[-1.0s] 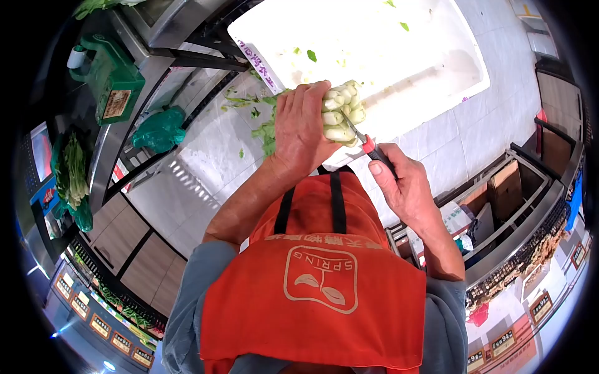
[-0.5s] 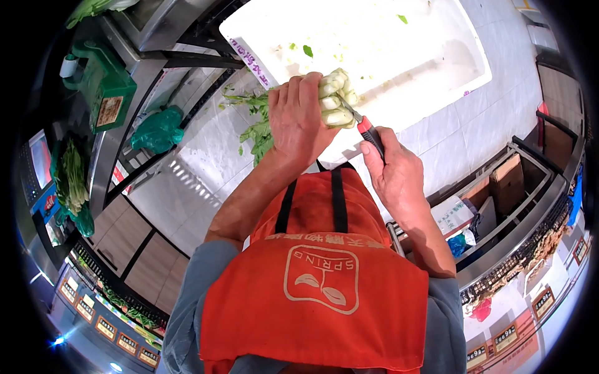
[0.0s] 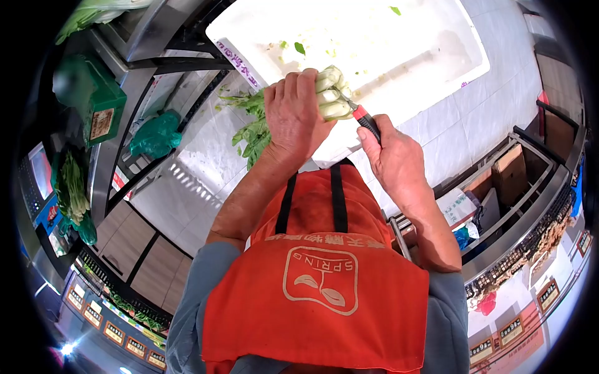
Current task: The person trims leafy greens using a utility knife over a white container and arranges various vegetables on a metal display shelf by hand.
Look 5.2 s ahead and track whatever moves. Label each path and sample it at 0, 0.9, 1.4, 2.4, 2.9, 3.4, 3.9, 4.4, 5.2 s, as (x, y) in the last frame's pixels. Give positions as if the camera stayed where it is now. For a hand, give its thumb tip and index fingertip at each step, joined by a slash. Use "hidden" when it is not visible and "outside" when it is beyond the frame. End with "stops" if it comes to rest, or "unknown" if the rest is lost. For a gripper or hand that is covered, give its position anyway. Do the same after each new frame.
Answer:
bunch of leafy greens with pale stems: (290, 108) (302, 101) (306, 102) (314, 100) (316, 145) (289, 228) (515, 160) hidden hidden
red and black utility knife: (363, 118) (367, 108) (369, 109) (386, 103) (417, 84) (353, 159) (520, 134) hidden hidden
left hand: (332, 112)/(316, 72) (341, 102)/(328, 70) (345, 103)/(333, 72) (344, 105)/(337, 75) (340, 145)/(324, 87) (317, 242)/(311, 170) (539, 221)/(559, 214) (582, 166)/(574, 125) unknown
right hand: (359, 131)/(376, 135) (367, 119)/(381, 129) (371, 117)/(383, 131) (389, 112)/(403, 123) (393, 119)/(399, 107) (334, 204)/(334, 149) (523, 165)/(503, 156) unknown

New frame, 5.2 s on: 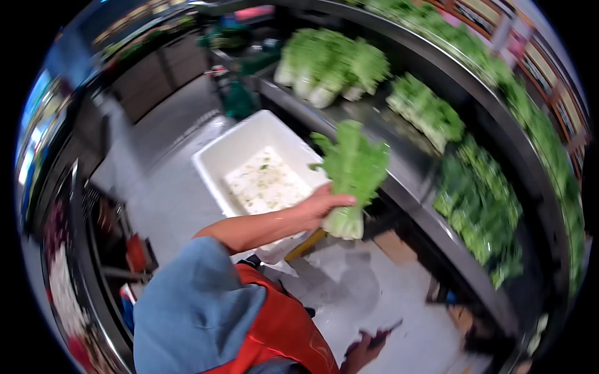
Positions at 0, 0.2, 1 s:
bunch of leafy greens with pale stems: (352, 178) (375, 173) (443, 132)
red and black utility knife: (380, 337) (405, 347) (451, 272)
left hand: (354, 200)/(354, 187) (384, 197)/(377, 181) (441, 144)/(433, 133)
right hand: (368, 335)/(384, 330) (393, 349)/(401, 344) (443, 269)/(445, 273)

